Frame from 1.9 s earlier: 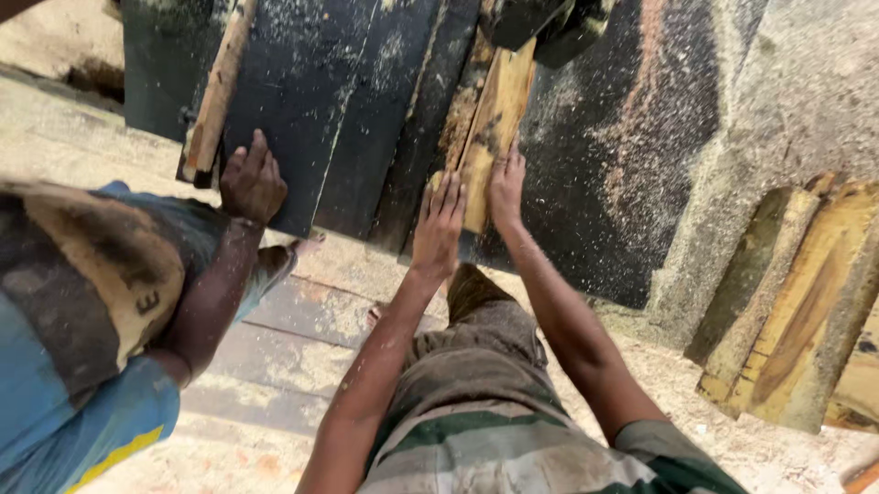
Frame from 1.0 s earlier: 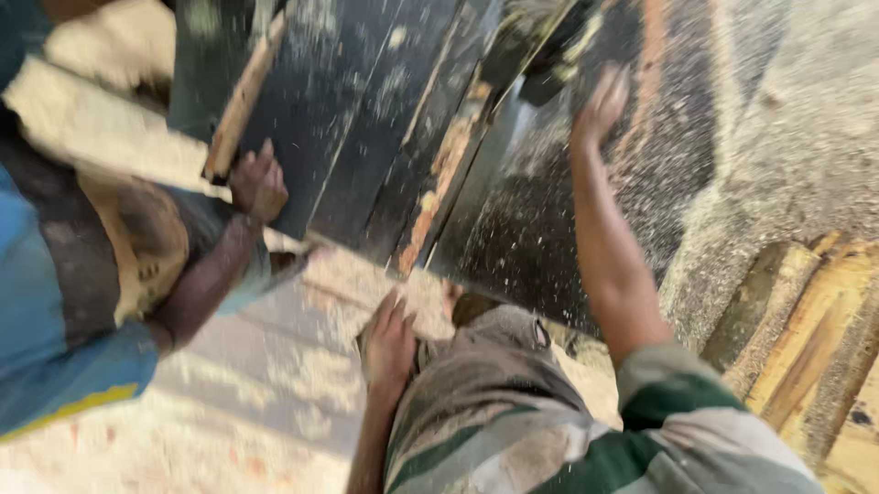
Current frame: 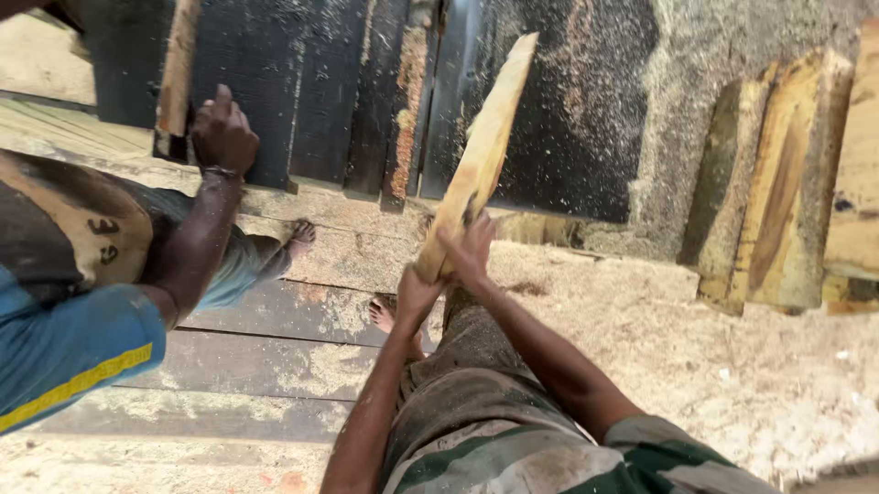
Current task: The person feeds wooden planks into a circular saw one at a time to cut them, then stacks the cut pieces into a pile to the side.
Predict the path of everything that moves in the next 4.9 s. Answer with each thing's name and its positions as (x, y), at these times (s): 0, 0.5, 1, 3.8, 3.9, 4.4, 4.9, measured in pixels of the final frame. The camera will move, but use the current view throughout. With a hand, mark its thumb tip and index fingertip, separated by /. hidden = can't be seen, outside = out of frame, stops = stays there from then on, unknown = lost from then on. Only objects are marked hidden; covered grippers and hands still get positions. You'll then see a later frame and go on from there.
narrow yellow wooden plank: (478, 158) (433, 83) (437, 64) hidden hidden hidden hidden
pinkish wooden plank: hidden hidden hidden hidden hidden (855, 69) (650, 101)
left hand: (456, 278)/(436, 274) (427, 193)/(437, 206) (423, 126)/(435, 149) (500, 258)/(487, 248) (499, 268)/(485, 257) (484, 271)/(473, 258) (461, 296)/(446, 286)
right hand: (427, 223)/(484, 196) (404, 106)/(460, 89) (442, 75)/(447, 62) outside outside (788, 157)/outside (605, 223)/(564, 206)

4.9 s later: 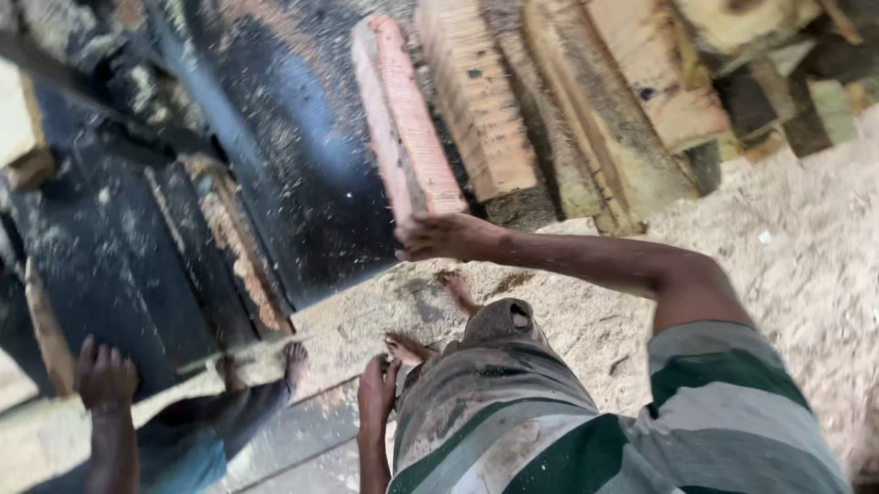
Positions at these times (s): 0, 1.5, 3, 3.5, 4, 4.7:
pinkish wooden plank: (405, 126) (297, 251) (271, 198) (247, 170) (242, 153) (301, 169)
left hand: (396, 361)/(384, 357) (332, 340)/(325, 328) (307, 300)/(281, 276) (271, 241)/(251, 220) (302, 250)/(289, 237) (116, 428)/(132, 315)
right hand: (452, 239)/(396, 255) (295, 319)/(325, 254) (297, 240)/(306, 212) (259, 181)/(276, 156) (222, 113)/(230, 101) (345, 139)/(350, 127)

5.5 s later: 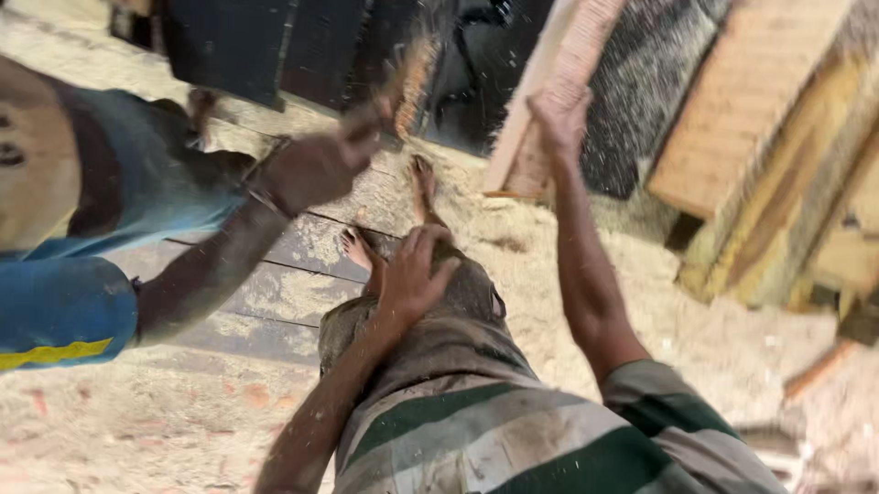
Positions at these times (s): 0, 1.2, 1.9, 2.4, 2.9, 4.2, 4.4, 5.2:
pinkish wooden plank: (560, 82) (478, 12) outside outside outside (469, 5) (466, 6) outside
left hand: (463, 264)/(451, 231) (426, 136)/(425, 93) (453, 32)/outside (459, 28)/outside (408, 191)/(396, 171) (431, 138)/(422, 95) (428, 125)/(421, 83) outside
right hand: (534, 91)/(581, 74) (456, 34)/(503, 19) outside outside outside (427, 8)/outside (442, 13)/outside outside

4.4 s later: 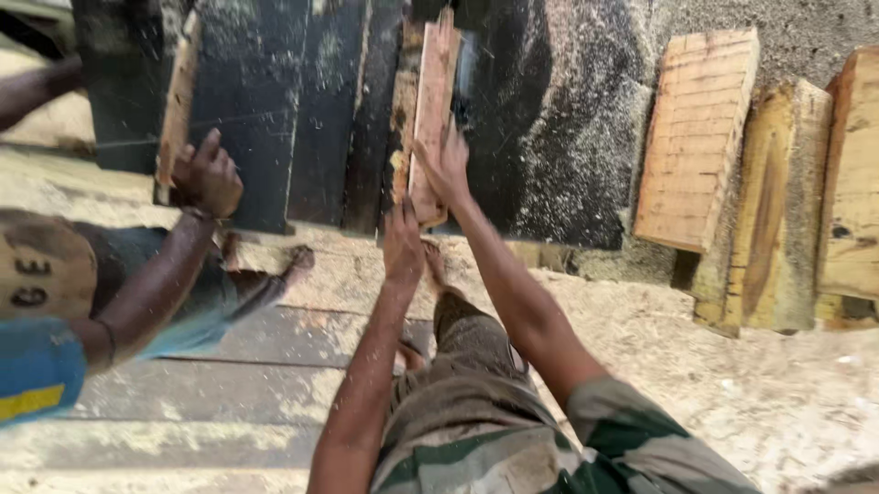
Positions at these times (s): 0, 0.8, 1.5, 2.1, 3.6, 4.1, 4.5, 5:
pinkish wooden plank: (434, 121) (438, 64) (456, 116) (474, 169) (433, 20) outside outside outside
left hand: (420, 220)/(407, 188) (431, 105)/(420, 71) (375, 293)/(361, 279) (444, 305)/(429, 265) (429, 89)/(425, 60) (380, 199)/(375, 180) (312, 280)/(299, 274) (246, 177)/(226, 172)
right hand: (412, 135)/(452, 103) (463, 49)/(452, 49) (533, 63)/(530, 59) (452, 168)/(486, 138) (462, 19)/(458, 23) (507, 149)/(514, 122) (502, 70)/(510, 23) (504, 131)/(529, 94)

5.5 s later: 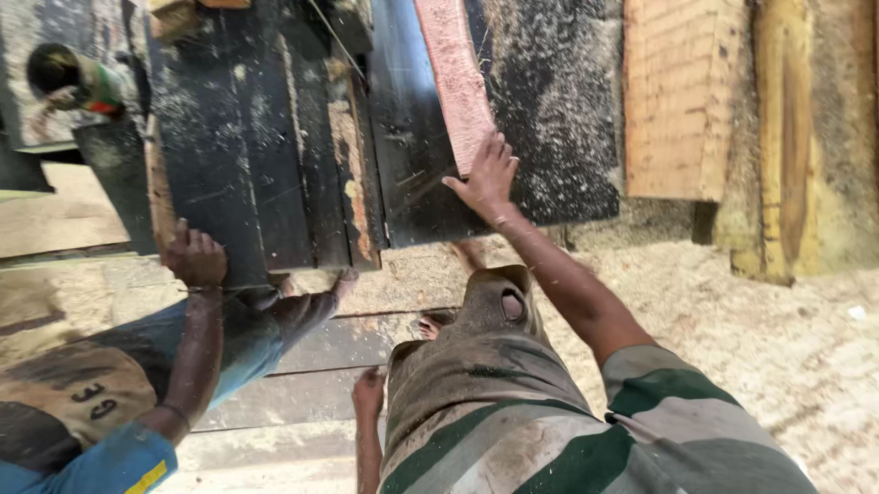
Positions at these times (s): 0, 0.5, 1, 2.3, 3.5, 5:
pinkish wooden plank: (456, 75) (420, 134) hidden hidden hidden hidden
wide orange-tan wooden block: (683, 89) (683, 89) (683, 89) (473, 214) (407, 109) outside
left hand: (386, 366)/(375, 362) (408, 382)/(396, 379) (368, 316)/(359, 310) (450, 304)/(448, 302) (403, 192)/(420, 204) (408, 294)/(397, 286)
right hand: (446, 174)/(500, 123) (458, 156)/(482, 124) (656, 99)/(754, 75) (466, 253)/(503, 221) (400, 156)/(440, 128) (471, 42)/(512, 7)

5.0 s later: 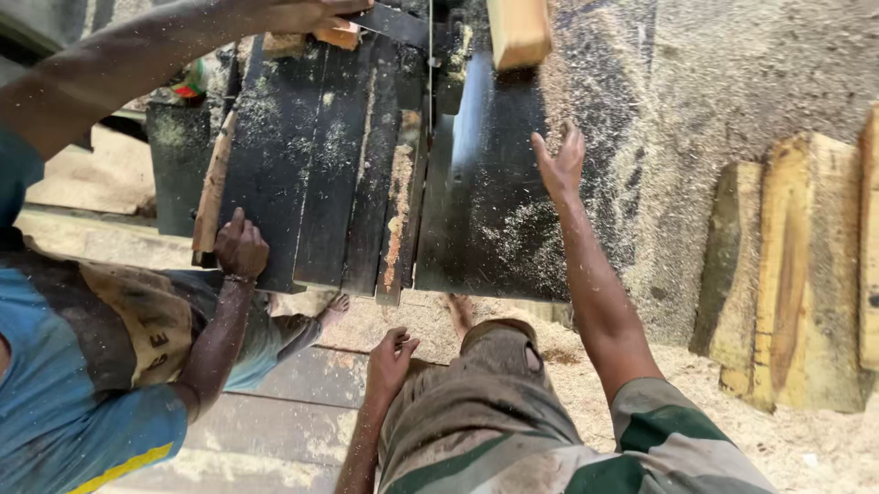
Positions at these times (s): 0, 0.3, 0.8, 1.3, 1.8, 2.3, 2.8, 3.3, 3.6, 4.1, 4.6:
wide orange-tan wooden block: (519, 30) (544, 145) (455, 236) (444, 189) (443, 152) (438, 125) (500, 15) (536, 148) (498, 235) (438, 198) (440, 163)
left hand: (415, 340)/(403, 329) (426, 357)/(414, 338) (426, 342)/(423, 310) (426, 292)/(418, 251) (424, 218)/(421, 170) (419, 225)/(406, 206) (403, 338)/(390, 325) (418, 357)/(411, 337) (447, 370)/(433, 332) (426, 308)/(413, 275) (424, 224)/(416, 186)
right hand: (532, 133)/(571, 116) (518, 165)/(594, 134) (422, 268)/(494, 236) (412, 207)/(485, 171) (463, 157)/(481, 142) (469, 69)/(477, 55) (432, 258)/(439, 209) (524, 185)/(584, 151) (473, 267)/(535, 239) (401, 221)/(471, 189) (456, 184)/(466, 163)

